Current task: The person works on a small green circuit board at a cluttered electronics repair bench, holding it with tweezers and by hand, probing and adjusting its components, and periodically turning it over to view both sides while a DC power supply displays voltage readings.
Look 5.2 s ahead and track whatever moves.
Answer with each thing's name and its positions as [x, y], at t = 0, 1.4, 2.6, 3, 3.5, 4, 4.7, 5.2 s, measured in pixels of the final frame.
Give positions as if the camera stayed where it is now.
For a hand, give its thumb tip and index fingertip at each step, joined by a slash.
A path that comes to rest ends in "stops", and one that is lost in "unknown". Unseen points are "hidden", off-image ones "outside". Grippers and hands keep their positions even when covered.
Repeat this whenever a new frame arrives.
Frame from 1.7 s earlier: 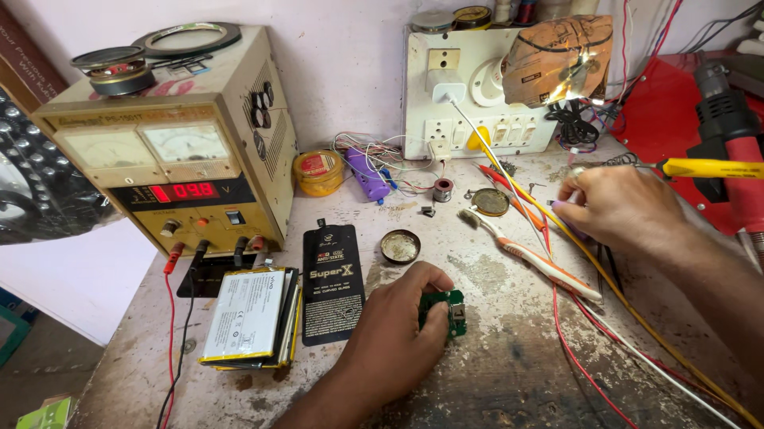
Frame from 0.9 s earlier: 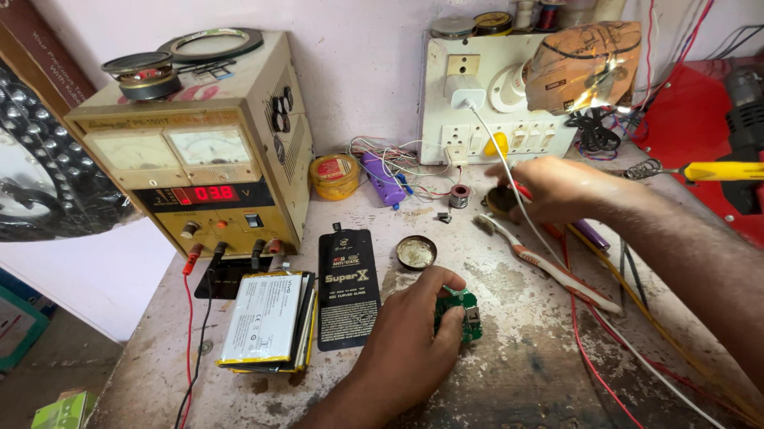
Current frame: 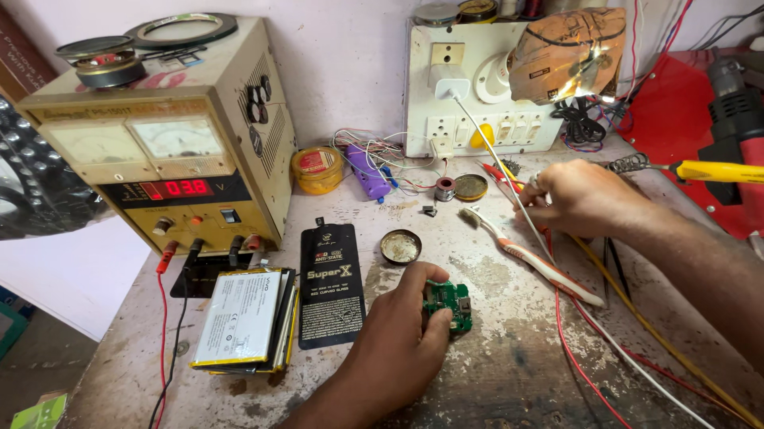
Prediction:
small green circuit board: [450, 306] [466, 325] [454, 309] stops
left hand: [447, 317]/[441, 281] [464, 349]/[458, 281] [455, 336]/[460, 283] [454, 338]/[464, 275] [458, 332]/[463, 281] [459, 331]/[466, 279] stops
right hand: [527, 214]/[518, 214] [516, 265]/[511, 255] [497, 327]/[491, 306] [501, 324]/[487, 303] [496, 321]/[487, 304] [494, 324]/[485, 305] [494, 327]/[487, 310] [494, 328]/[488, 312]

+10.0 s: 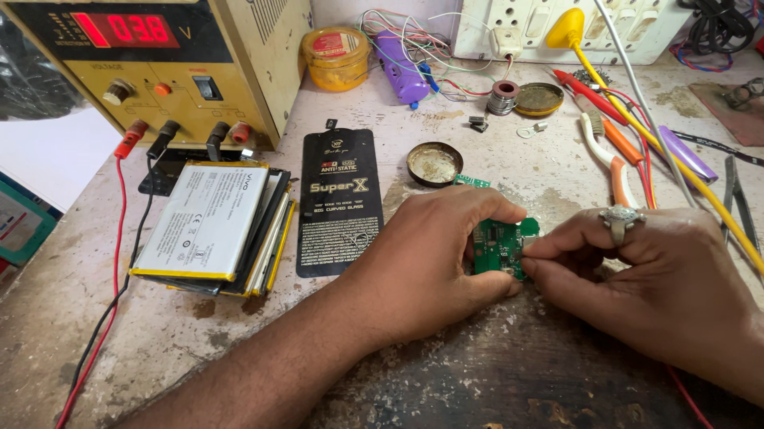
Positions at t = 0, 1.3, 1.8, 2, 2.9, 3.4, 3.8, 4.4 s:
left hand: [503, 286]/[512, 222] [502, 285]/[512, 220] [505, 287]/[511, 221] [505, 285]/[512, 220] [513, 298]/[516, 219] stops

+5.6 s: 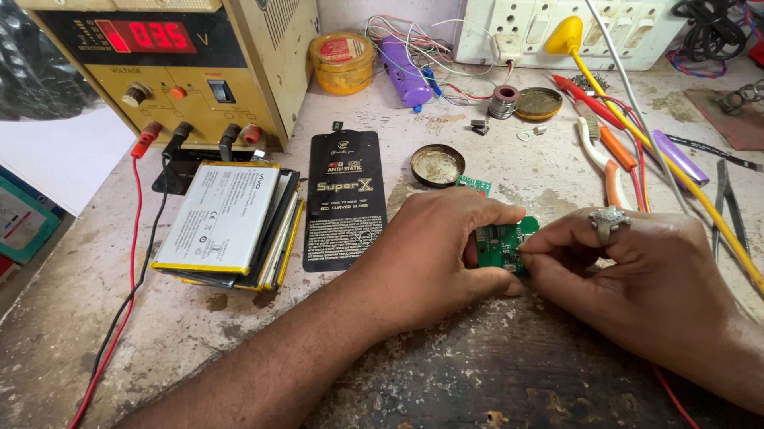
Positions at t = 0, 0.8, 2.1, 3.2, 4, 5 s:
left hand: [512, 291]/[520, 213] [513, 290]/[519, 214] [512, 292]/[518, 217] [514, 294]/[517, 217] [488, 254]/[504, 185] [500, 290]/[502, 216]
right hand: [540, 267]/[541, 248] [540, 266]/[540, 250] [541, 263]/[542, 247] [551, 287]/[535, 265] [555, 256]/[547, 245] [554, 261]/[548, 246]

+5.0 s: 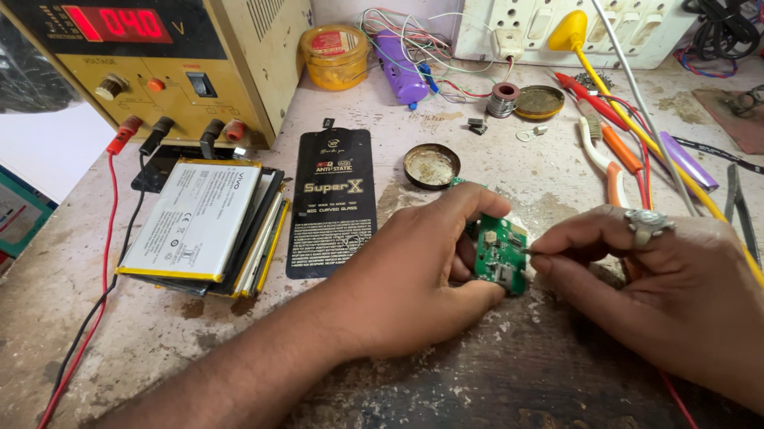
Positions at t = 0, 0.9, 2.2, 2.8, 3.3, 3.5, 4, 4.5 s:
left hand: [494, 299]/[499, 220] [487, 299]/[520, 220] [488, 296]/[522, 219] [483, 288]/[534, 218] [505, 301]/[542, 211] [498, 304]/[536, 198] [501, 310]/[553, 201] [500, 307]/[539, 208]
right hand: [553, 268]/[546, 252] [536, 272]/[528, 248] [533, 267]/[526, 249] [534, 259]/[533, 242] [549, 259]/[542, 232] [556, 252]/[550, 229] [544, 265]/[541, 244] [542, 265]/[542, 243]

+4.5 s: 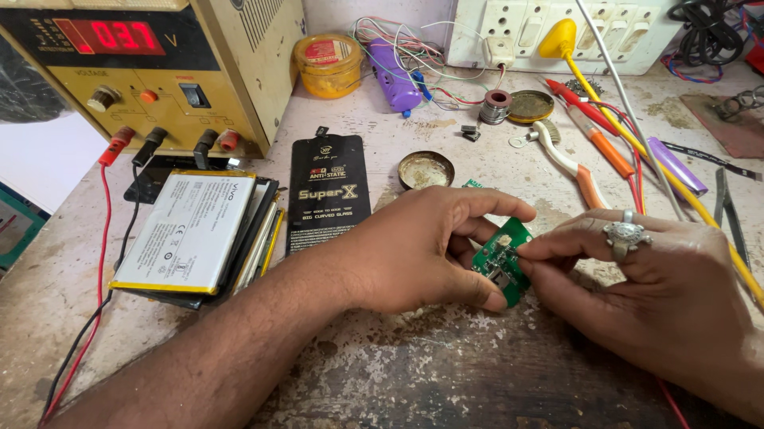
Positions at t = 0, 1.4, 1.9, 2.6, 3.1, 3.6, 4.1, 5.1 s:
small green circuit board: [503, 261] [504, 260] [505, 261] [506, 261] [505, 261] [506, 262] [506, 261] [487, 214]
left hand: [497, 313]/[533, 214] [496, 312]/[533, 216] [494, 312]/[535, 214] [496, 314]/[540, 214] [500, 314]/[544, 214] [496, 314]/[540, 217] [495, 313]/[539, 217] [495, 263]/[492, 175]
right hand: [537, 270]/[537, 249] [535, 275]/[531, 252] [534, 275]/[535, 252] [535, 274]/[539, 255] [536, 271]/[539, 252] [540, 273]/[541, 251] [541, 271]/[544, 251] [567, 243]/[571, 226]

